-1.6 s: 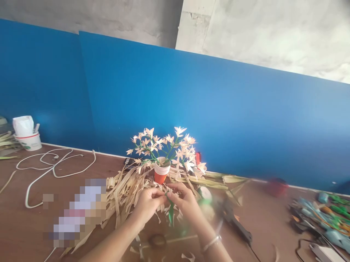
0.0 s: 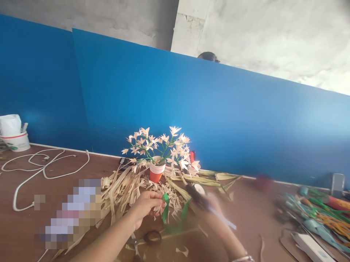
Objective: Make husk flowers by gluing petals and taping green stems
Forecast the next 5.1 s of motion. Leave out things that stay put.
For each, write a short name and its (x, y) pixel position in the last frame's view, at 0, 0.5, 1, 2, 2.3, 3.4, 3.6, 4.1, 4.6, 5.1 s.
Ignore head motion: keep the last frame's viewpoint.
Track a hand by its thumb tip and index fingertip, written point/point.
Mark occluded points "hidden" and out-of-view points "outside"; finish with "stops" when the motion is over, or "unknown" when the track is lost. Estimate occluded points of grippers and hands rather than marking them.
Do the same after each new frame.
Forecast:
black hot glue gun: (200, 199) (182, 210) (181, 210) (181, 210) (181, 211) (181, 211) (181, 210) (182, 211) (193, 206) (217, 208)
green ribbon tape: (176, 226) (165, 216) (166, 216) (165, 217) (165, 217) (166, 217) (166, 216) (166, 217) (174, 227) (179, 227)
right hand: (194, 202)/(196, 206) (176, 212)/(179, 218) (176, 213)/(179, 218) (178, 215)/(180, 219) (178, 214)/(181, 221) (179, 215)/(181, 221) (179, 214)/(181, 221) (179, 215)/(181, 221) (189, 210)/(190, 212) (215, 206)/(210, 198)

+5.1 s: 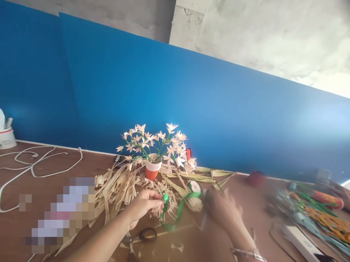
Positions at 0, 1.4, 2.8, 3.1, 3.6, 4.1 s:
green ribbon tape: (174, 223) (169, 217) (167, 220) stops
left hand: (164, 203)/(162, 200) (160, 197)/(159, 195) (156, 197)/(157, 198) (157, 198)/(159, 196) stops
right hand: (210, 202)/(205, 195) (162, 193)/(163, 197) stops

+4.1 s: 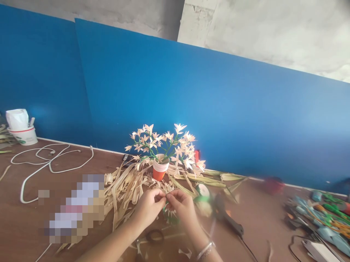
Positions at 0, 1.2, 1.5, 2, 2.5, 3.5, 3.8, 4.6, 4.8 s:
black-handled scissors: (149, 238) hidden hidden hidden (167, 212) (158, 206) stops
husk flower with green stem: (166, 200) (158, 195) (161, 196) (151, 197) (146, 195) (153, 205) (154, 205) (153, 207) (153, 209)
green ribbon tape: (176, 225) (177, 218) (179, 217) (175, 210) (158, 193) (173, 199) (173, 200) (185, 205) (186, 204)
left hand: (166, 198)/(168, 200) (161, 188)/(160, 191) (163, 189)/(161, 188) (147, 190)/(146, 187) (142, 188)/(140, 184) (149, 199)/(148, 195) (149, 199)/(148, 195) (150, 200)/(148, 196) (150, 201)/(148, 198)
right hand: (167, 194)/(168, 199) (145, 243)/(142, 242) (148, 229)/(144, 231) unknown

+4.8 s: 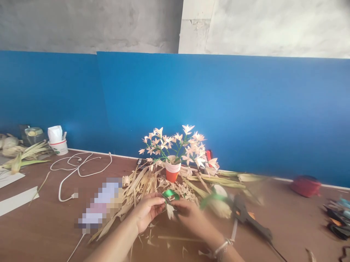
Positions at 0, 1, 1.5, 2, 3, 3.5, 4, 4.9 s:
black-handled scissors: (174, 205) (174, 207) (175, 207) (175, 207) (175, 208) (174, 208) (178, 207) (168, 217)
husk flower with green stem: (169, 208) (170, 211) (170, 212) (170, 213) (169, 214) (169, 216) (169, 202) (178, 188)
green ribbon tape: (201, 204) (201, 204) (203, 204) (202, 203) (202, 203) (202, 203) (212, 199) (212, 199)
left hand: (165, 201)/(163, 198) (166, 204)/(163, 201) (165, 205)/(163, 200) (167, 205)/(163, 201) (166, 205)/(164, 201) (165, 208)/(163, 203) (163, 196)/(164, 193) (173, 181)/(173, 180)
right hand: (174, 217)/(168, 207) (175, 220)/(170, 208) (176, 218)/(169, 210) (177, 216)/(170, 209) (176, 217)/(170, 211) (178, 217)/(171, 215) (178, 213)/(175, 203) (174, 226)/(170, 220)

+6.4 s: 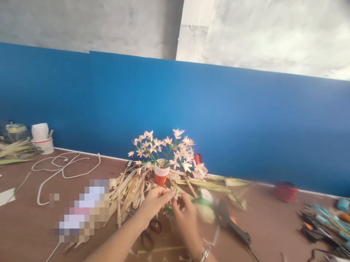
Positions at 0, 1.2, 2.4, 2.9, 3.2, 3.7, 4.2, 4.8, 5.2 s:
black hot glue gun: (230, 223) (230, 223) (230, 223) (230, 223) (230, 223) (230, 223) (230, 223) (230, 223) (228, 216)
husk flower with green stem: (173, 194) (172, 193) (170, 196) (169, 194) (170, 196) (168, 196) (168, 193) (174, 191) (168, 203)
left hand: (174, 192)/(170, 200) (167, 195)/(167, 199) (167, 191)/(165, 194) (167, 190)/(167, 192) (169, 198)/(168, 194) (168, 196)/(168, 197) (162, 187)/(161, 187) (176, 201)/(173, 205) (175, 199)/(174, 205)
right hand: (173, 199)/(173, 202) (170, 199)/(168, 200) (169, 202)/(165, 202) (166, 203)/(164, 205) (167, 202)/(166, 207) (167, 204)/(165, 206) (172, 199)/(169, 202) (173, 197)/(169, 196) (221, 215)/(220, 212)

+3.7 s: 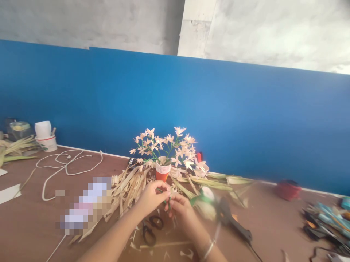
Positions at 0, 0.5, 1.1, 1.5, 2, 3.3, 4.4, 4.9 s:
black hot glue gun: (231, 221) (231, 221) (231, 221) (230, 213) (213, 202) (190, 207) stops
husk flower with green stem: (170, 193) (170, 190) (176, 188) (170, 200) (171, 195) (173, 192) stops
left hand: (170, 193)/(170, 194) (164, 185)/(163, 184) (178, 198)/(175, 202) stops
right hand: (169, 201)/(167, 203) (174, 197)/(171, 199) (175, 194)/(170, 193) (223, 212)/(222, 209) (207, 202)/(207, 205) (189, 210)/(186, 215) (189, 211)/(188, 218) (190, 211)/(189, 219)

